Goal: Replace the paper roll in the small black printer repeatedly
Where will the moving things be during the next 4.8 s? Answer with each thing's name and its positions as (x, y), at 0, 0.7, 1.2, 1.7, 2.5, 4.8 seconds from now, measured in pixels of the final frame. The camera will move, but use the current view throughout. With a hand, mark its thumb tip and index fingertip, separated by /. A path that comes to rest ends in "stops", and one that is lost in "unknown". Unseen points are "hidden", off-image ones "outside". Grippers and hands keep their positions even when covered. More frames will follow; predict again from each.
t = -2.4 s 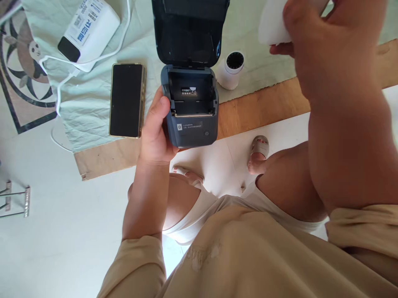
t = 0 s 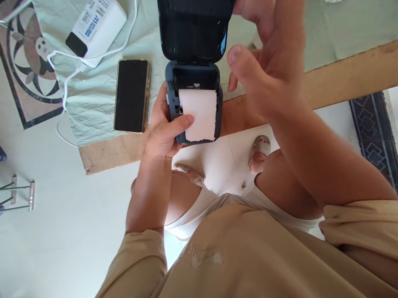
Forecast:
small black printer: (193, 87) (197, 98) (197, 98) (198, 99) (203, 89) (194, 87)
thick white paper roll: (284, 27) (284, 27) (284, 27) (284, 27) (284, 27) (211, 47)
thin paper roll with wide black core: (198, 103) (202, 124) (204, 124) (204, 114) (205, 99) (247, 63)
left hand: (194, 108)/(185, 85) (183, 93)/(185, 78) (167, 80)/(187, 75) unknown
right hand: (232, 47)/(219, 7) (204, 104)/(198, 67) (207, 104)/(201, 69) (211, 113)/(202, 62) (215, 106)/(208, 91) (218, 74)/(195, 15)

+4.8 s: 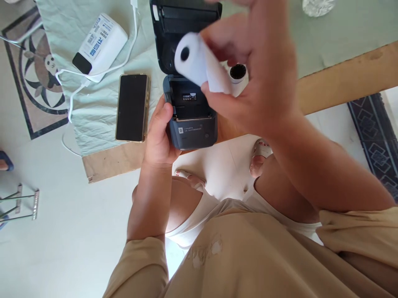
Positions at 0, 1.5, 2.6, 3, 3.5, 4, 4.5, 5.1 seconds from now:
small black printer: (190, 99) (189, 108) (189, 111) (191, 111) (197, 99) (192, 96) stops
thick white paper roll: (202, 66) (195, 129) (191, 134) (194, 123) (196, 110) (220, 60) (301, 32) (288, 48)
left hand: (168, 103)/(182, 92) (193, 130)/(173, 87) (164, 96)/(186, 93) unknown
right hand: (211, 88)/(188, 39) (206, 114)/(203, 115) (210, 122)/(186, 89) (211, 109)/(198, 73) (208, 105)/(206, 98) (246, 81)/(226, 47) (276, 55)/(287, 33) (252, 74)/(249, 31)

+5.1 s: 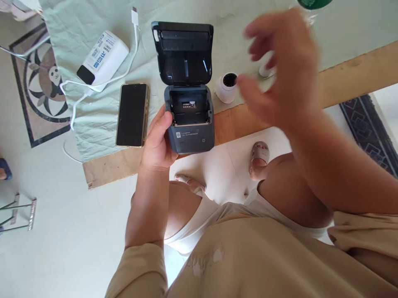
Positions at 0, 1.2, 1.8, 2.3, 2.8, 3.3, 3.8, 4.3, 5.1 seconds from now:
small black printer: (190, 104) (187, 107) (184, 106) (188, 114) (189, 120) (189, 119) (186, 117) (189, 111) (186, 112)
thin paper roll with wide black core: (227, 87) (190, 101) (187, 120) (191, 120) (196, 141) (195, 139) (186, 122) (188, 119) (204, 72)
left hand: (169, 108)/(183, 103) (169, 110)/(179, 106) (165, 112)/(178, 109) (189, 129)/(175, 102) (181, 120)/(181, 105) (162, 105)/(182, 102) (156, 106)/(178, 102) (167, 114)/(181, 100) (160, 106)/(180, 104)
right hand: (242, 82)/(236, 45) (205, 107)/(191, 104) (191, 126)/(189, 130) (220, 47)/(219, 11) (195, 121)/(186, 96) (197, 115)/(185, 88) (197, 106)/(196, 79) unknown

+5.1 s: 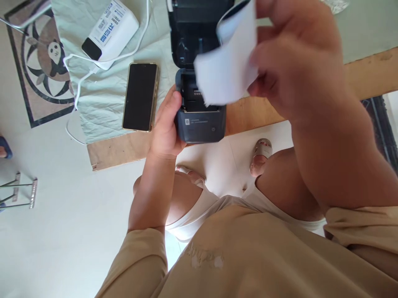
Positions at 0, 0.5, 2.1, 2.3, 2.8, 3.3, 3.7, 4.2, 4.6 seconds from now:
small black printer: (200, 95) (197, 90) (201, 87) (205, 88) (201, 88) (204, 88) (205, 94) (203, 102) (203, 105)
thick white paper roll: (307, 36) (307, 36) hidden (215, 75) (199, 102) (207, 103) (207, 104) (209, 125) (206, 131)
thin paper roll with wide black core: (236, 41) (239, 63) (242, 74) stops
left hand: (175, 85)/(195, 85) (165, 82)/(195, 89) (179, 87)/(193, 83) (183, 87)/(195, 79) (178, 88)/(192, 90) (202, 110)/(195, 89) (204, 117)/(196, 86) (203, 117)/(194, 91) (195, 104)/(195, 89)
right hand: (243, 70)/(229, 37) (236, 85)/(235, 64) unknown

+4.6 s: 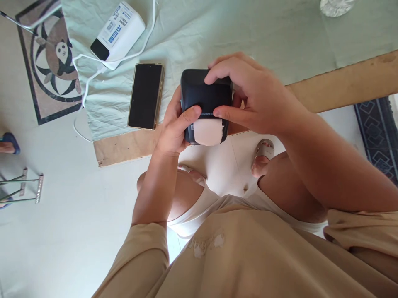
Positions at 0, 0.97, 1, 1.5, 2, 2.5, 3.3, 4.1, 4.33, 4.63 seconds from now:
small black printer: (205, 104) (204, 102) (205, 102) (208, 89) (204, 92) (203, 86) (202, 85) (204, 91) stops
thick white paper roll: (208, 130) (206, 127) (206, 127) (209, 99) (278, 18) (295, 39) (297, 41) stops
thin paper roll with wide black core: (243, 75) (243, 75) (243, 75) (243, 75) (243, 75) (243, 75) (238, 64) (211, 81) (209, 80) (207, 84)
left hand: (198, 104)/(198, 89) (175, 84)/(192, 95) (176, 84)/(192, 94) (183, 88)/(202, 88) (177, 83)/(196, 84) (177, 82)/(196, 85) (178, 83)/(195, 80) (193, 97)/(195, 82) (194, 96)/(196, 87) (193, 95)/(197, 87)
right hand: (217, 110)/(201, 85) (219, 117)/(201, 81) (219, 116)/(201, 79) (228, 81)/(224, 79) (274, 46)/(263, 24) (275, 61)/(291, 36) (237, 77)/(239, 38) (219, 91)/(205, 86) (217, 90)/(208, 89) (214, 90)/(205, 92)

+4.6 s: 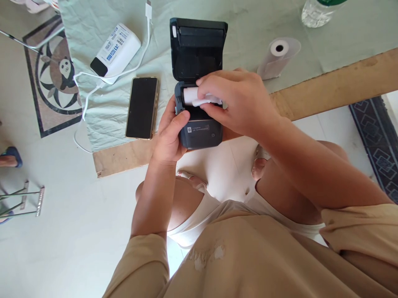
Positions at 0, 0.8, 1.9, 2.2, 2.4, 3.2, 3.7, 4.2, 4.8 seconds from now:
small black printer: (198, 101) (197, 100) (202, 112) (198, 111) (199, 113) (205, 102) (196, 100) (194, 96) (196, 97)
thin paper roll with wide black core: (199, 95) (201, 114) (207, 131) (203, 131) (205, 134) (204, 107) (223, 62) (227, 83) (229, 85)
left hand: (186, 107)/(191, 98) (199, 122)/(189, 97) (177, 101)/(191, 92) (172, 98)/(187, 95) (175, 99)/(188, 96) (184, 104)/(194, 87) (171, 98)/(182, 90) (169, 96)/(183, 91) (172, 93)/(187, 88)
right hand: (207, 100)/(199, 102) (224, 69)/(227, 2) (206, 109)/(197, 82) (207, 120)/(196, 85) (208, 100)/(205, 77) (216, 98)/(210, 98) (233, 78)/(214, 47) (227, 96)/(220, 75) (262, 69)/(259, 47)

